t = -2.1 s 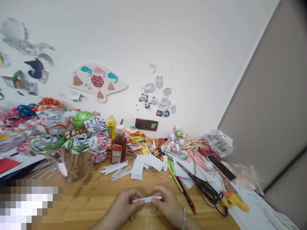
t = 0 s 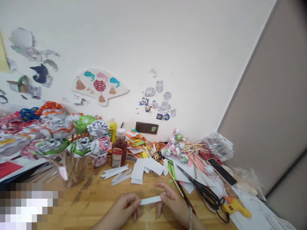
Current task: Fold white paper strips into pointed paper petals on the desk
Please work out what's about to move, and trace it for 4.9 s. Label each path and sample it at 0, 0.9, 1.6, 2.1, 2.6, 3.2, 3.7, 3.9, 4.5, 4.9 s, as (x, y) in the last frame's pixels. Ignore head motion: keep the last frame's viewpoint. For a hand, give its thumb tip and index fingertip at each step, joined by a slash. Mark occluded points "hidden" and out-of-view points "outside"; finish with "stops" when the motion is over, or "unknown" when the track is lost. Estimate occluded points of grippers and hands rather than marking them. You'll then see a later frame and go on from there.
narrow folded white paper petal: (151, 201) (123, 174) (116, 188) stops
white paper sheet: (139, 169) (139, 169) (139, 169) (139, 169) (137, 166) (149, 197) (145, 201) (145, 205) (146, 204) (148, 202)
left hand: (145, 200)/(141, 212) (120, 174)/(120, 177) (132, 195)/(140, 184) (131, 194)/(139, 182) (126, 187)/(136, 172) (139, 193)/(140, 190) (144, 197)/(141, 199) (139, 189)/(140, 202) (146, 199)/(143, 204) (143, 195)/(141, 206)
right hand: (160, 195)/(154, 188) (177, 220)/(167, 199) unknown

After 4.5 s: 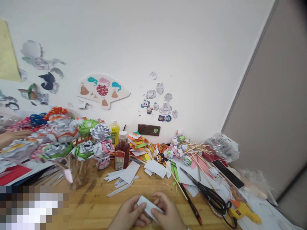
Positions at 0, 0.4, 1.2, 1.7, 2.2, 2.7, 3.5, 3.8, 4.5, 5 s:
white paper sheet: (150, 208) (152, 205) (154, 222) (154, 225) (154, 225) (150, 229) (150, 218) (147, 207) (146, 198) (143, 199)
left hand: (149, 202)/(146, 207) (147, 198)/(145, 209) (150, 207)/(147, 223) (152, 211)/(148, 226) (151, 210)/(148, 223) (152, 210)/(149, 223) (144, 196)/(139, 212) (139, 191)/(134, 205) (136, 187)/(141, 198) (148, 204)/(149, 202)
right hand: (152, 212)/(150, 198) (152, 210)/(151, 200) (149, 210)/(152, 215) (149, 213)/(154, 220) (148, 210)/(154, 219) (148, 218)/(154, 224) (151, 212)/(156, 220) (153, 205)/(157, 216) (156, 203)/(153, 198) (149, 210)/(148, 206)

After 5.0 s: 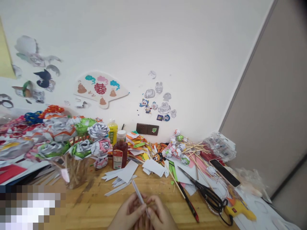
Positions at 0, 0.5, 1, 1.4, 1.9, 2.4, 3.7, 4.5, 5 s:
white paper sheet: (141, 198) (141, 199) (146, 198) (148, 193) stops
left hand: (146, 203)/(147, 201) (146, 200)/(146, 207) (147, 213)/(148, 202) (147, 213)/(148, 198) (148, 214)/(149, 199) (150, 214)/(146, 213) (154, 212)/(149, 217) (153, 209)/(148, 218) (154, 212)/(149, 216)
right hand: (147, 209)/(146, 205) (145, 220)/(140, 221) (146, 217)/(144, 218) (149, 209)/(149, 209) (150, 208)/(150, 207) (150, 207)/(151, 209) (149, 207)/(149, 204) (150, 209)/(149, 204) (148, 206)/(149, 204)

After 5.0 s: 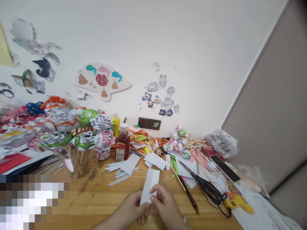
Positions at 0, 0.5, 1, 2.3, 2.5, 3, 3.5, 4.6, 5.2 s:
white paper sheet: (150, 185) (151, 192) (150, 197) (151, 211) (151, 211) (153, 213) (153, 213) (153, 214) (152, 217)
left hand: (156, 202)/(151, 206) (151, 206)/(148, 209) (148, 189)/(143, 196) (152, 202)/(145, 208) (152, 202)/(145, 207) (151, 202)/(144, 207) (150, 200)/(144, 206) (150, 199)/(144, 207) (150, 196)/(145, 206)
right hand: (150, 196)/(150, 195) (160, 183)/(160, 176) (157, 195)/(161, 198) (152, 205)/(148, 197) (151, 203)/(146, 193) (151, 198)/(145, 198) (152, 197)/(147, 198) (152, 198)/(147, 199) (152, 202)/(148, 205)

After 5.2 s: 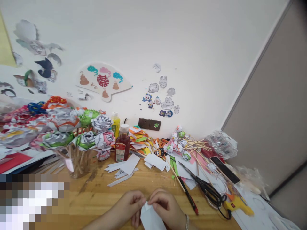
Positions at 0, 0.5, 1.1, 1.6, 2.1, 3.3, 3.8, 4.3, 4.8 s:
white paper sheet: (152, 218) (154, 219) (153, 219) (154, 219) (154, 219) (154, 217) (153, 214) (152, 210) (151, 204)
right hand: (151, 203)/(148, 206) (150, 204)/(150, 207) (149, 205)/(149, 206) (150, 201)/(149, 206) (149, 204)/(148, 206) (149, 202)/(153, 204) (148, 199)/(152, 201) (150, 195)/(152, 199) (151, 192)/(152, 192)

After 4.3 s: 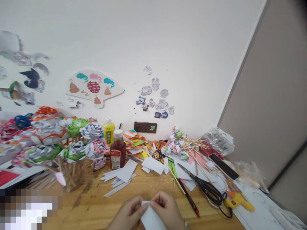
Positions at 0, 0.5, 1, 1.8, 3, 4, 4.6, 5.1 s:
white paper sheet: (152, 218) (150, 212) (144, 196) (149, 191) (149, 193) (149, 200) (149, 217) (149, 219)
left hand: (148, 203)/(142, 215) (147, 201)/(140, 216) (139, 190)/(140, 204) (148, 202)/(148, 217) (154, 207)/(150, 216) (150, 214)/(145, 218) (149, 205)/(140, 215) (147, 203)/(144, 213)
right hand: (149, 202)/(152, 206) (150, 198)/(151, 198) (151, 207)/(143, 206) (150, 205)/(148, 205) (147, 202)/(147, 199) (163, 190)/(162, 181) (152, 210)/(149, 205) (151, 207)/(147, 207)

